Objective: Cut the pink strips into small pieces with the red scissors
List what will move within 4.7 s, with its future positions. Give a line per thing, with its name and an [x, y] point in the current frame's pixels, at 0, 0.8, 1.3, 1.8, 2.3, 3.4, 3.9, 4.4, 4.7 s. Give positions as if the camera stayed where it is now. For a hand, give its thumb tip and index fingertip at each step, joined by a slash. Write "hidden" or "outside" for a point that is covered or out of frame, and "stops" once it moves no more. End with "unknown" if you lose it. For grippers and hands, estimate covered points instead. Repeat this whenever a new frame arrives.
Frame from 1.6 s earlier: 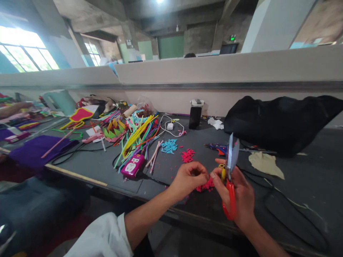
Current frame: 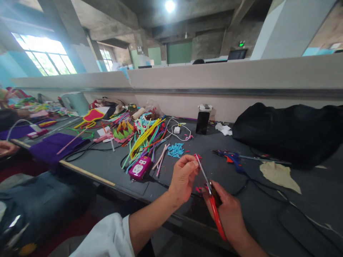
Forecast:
red-handled scissors: [212, 198] [239, 191] [237, 188] [214, 196] [215, 197] [214, 196] [214, 195] [231, 191] [234, 193]
short pink strip: [196, 156] [217, 185] [217, 187] [197, 159] [198, 159] [197, 158] [197, 158] [211, 177] [214, 186]
left hand: [199, 163]/[196, 165] [213, 188]/[214, 187] [216, 186]/[216, 189] [200, 164]/[198, 164] [199, 163]/[197, 163] [199, 164]/[196, 164] [199, 163]/[196, 163] [210, 182]/[210, 180] [210, 191]/[212, 191]
right hand: [205, 190]/[203, 186] [222, 184]/[224, 171] [223, 182]/[221, 180] [208, 189]/[209, 178] [209, 189]/[208, 180] [213, 191]/[209, 180] [215, 192]/[209, 181] [220, 186]/[220, 173] [220, 186]/[220, 172]

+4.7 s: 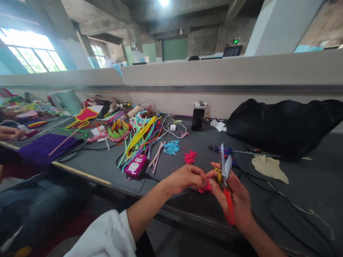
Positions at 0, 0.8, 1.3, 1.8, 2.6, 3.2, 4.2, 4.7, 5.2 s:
red-handled scissors: [226, 186] [228, 180] [207, 189] [208, 189] [215, 183] [231, 182] [242, 185] [236, 184] [208, 190]
short pink strip: [207, 181] [210, 178] [191, 154] [191, 153] [191, 154] [190, 157] hidden hidden hidden
short pink strip: hidden hidden hidden hidden hidden hidden hidden [196, 182] [190, 154]
left hand: [204, 185]/[206, 185] [207, 179]/[207, 180] [193, 157]/[190, 158] [193, 158]/[190, 158] [193, 156]/[191, 157] [188, 161]/[191, 160] [194, 178]/[197, 180] [192, 184]/[194, 184] [192, 157]/[190, 157]
right hand: [214, 180]/[213, 167] [215, 176]/[214, 174] [205, 185]/[204, 173] [205, 185]/[204, 175] [209, 180]/[209, 172] [221, 178]/[222, 171] [232, 179]/[232, 173] [226, 180]/[226, 173] [205, 186]/[203, 174]

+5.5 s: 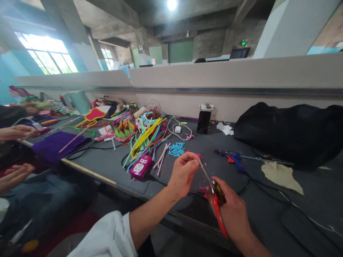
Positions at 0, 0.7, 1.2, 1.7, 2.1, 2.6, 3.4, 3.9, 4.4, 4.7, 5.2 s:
red-handled scissors: [214, 196] [214, 195] [217, 195] [241, 195] [238, 194] [238, 188] [215, 194] [214, 195] [213, 195] [217, 195] [240, 194]
short pink strip: [198, 157] [198, 157] [199, 158] [215, 183] [214, 187] [217, 186] [198, 156] [198, 156] [198, 156] [198, 158] [215, 183]
left hand: [201, 161]/[198, 161] [201, 162]/[198, 162] [201, 164]/[199, 163] [214, 189]/[214, 186] [210, 194]/[212, 192] [217, 185]/[219, 188] [201, 161]/[199, 161] [201, 161]/[198, 161] [201, 161]/[199, 160] [200, 162]/[198, 162] [212, 186]/[214, 185]
right hand: [210, 190]/[211, 179] [211, 191]/[209, 182] [214, 191]/[211, 181] [223, 187]/[226, 173] [222, 187]/[224, 174] [223, 183]/[223, 179] [208, 186]/[210, 177] [207, 189]/[209, 179] [209, 189]/[208, 181] [212, 190]/[211, 181] [223, 187]/[225, 174]

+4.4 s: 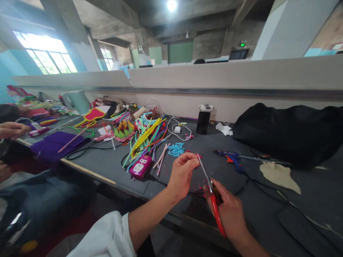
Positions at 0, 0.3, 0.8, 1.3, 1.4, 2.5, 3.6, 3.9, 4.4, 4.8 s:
red-handled scissors: [212, 195] [216, 195] [239, 193] [239, 188] [239, 186] [213, 196] [222, 193] [235, 192] [254, 198] [247, 197]
short pink strip: [198, 156] [198, 158] [214, 183] [216, 185] [217, 186] [198, 157] [198, 157] [193, 158] hidden hidden
left hand: [200, 161]/[198, 159] [199, 161]/[198, 162] [211, 186]/[213, 184] [214, 183]/[216, 185] [215, 183]/[218, 186] [201, 163]/[198, 164] [199, 159]/[198, 160] [193, 160]/[194, 159] [200, 176]/[204, 178] [201, 187]/[201, 187]
right hand: [208, 189]/[207, 180] [211, 189]/[210, 180] [222, 186]/[224, 174] [224, 182]/[223, 179] [224, 181]/[223, 180] [207, 190]/[209, 179] [213, 186]/[213, 180] [224, 185]/[224, 180] [239, 190]/[239, 184] [235, 190]/[234, 184]

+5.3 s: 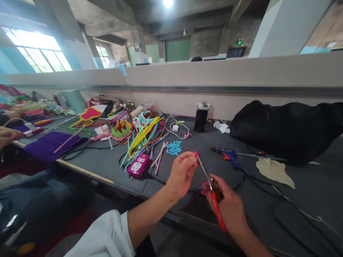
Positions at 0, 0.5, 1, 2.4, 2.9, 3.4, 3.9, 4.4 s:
red-handled scissors: [213, 193] [211, 192] [210, 192] [237, 191] [239, 184] [234, 184] [209, 193] [208, 192]
short pink strip: [196, 154] [195, 154] [195, 154] [214, 179] [215, 179] [215, 185] [195, 155] [195, 155]
left hand: [197, 158]/[196, 159] [196, 158]/[195, 159] [196, 159]/[195, 159] [211, 182]/[212, 182] [213, 180]/[212, 179] [212, 183]/[217, 187] [197, 159]/[196, 160] [197, 160]/[195, 162]
right hand: [207, 187]/[208, 177] [205, 186]/[207, 176] [205, 186]/[207, 176] [220, 184]/[224, 170] [222, 180]/[222, 177] [220, 179]/[219, 176] [202, 186]/[205, 175] [202, 187]/[204, 178]

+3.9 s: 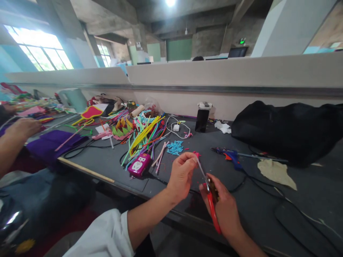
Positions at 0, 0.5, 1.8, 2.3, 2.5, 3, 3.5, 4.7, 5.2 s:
red-handled scissors: [210, 193] [209, 193] [240, 189] [239, 188] [237, 187] [223, 187] [210, 193] [213, 191] [228, 195]
short pink strip: [196, 155] [196, 155] [214, 179] [216, 183] [216, 185] [205, 163] [197, 155] stops
left hand: [198, 159]/[197, 160] [199, 160]/[196, 162] [211, 182]/[212, 181] [214, 183]/[213, 183] [214, 183]/[214, 185] [206, 167]/[204, 167] [198, 160]/[196, 160] stops
right hand: [203, 186]/[206, 175] [203, 187]/[205, 178] [221, 183]/[223, 176] [223, 182]/[225, 171] [223, 181]/[224, 171] [214, 182]/[215, 173] [204, 185]/[205, 176] [207, 186]/[207, 180] [217, 187]/[216, 183]

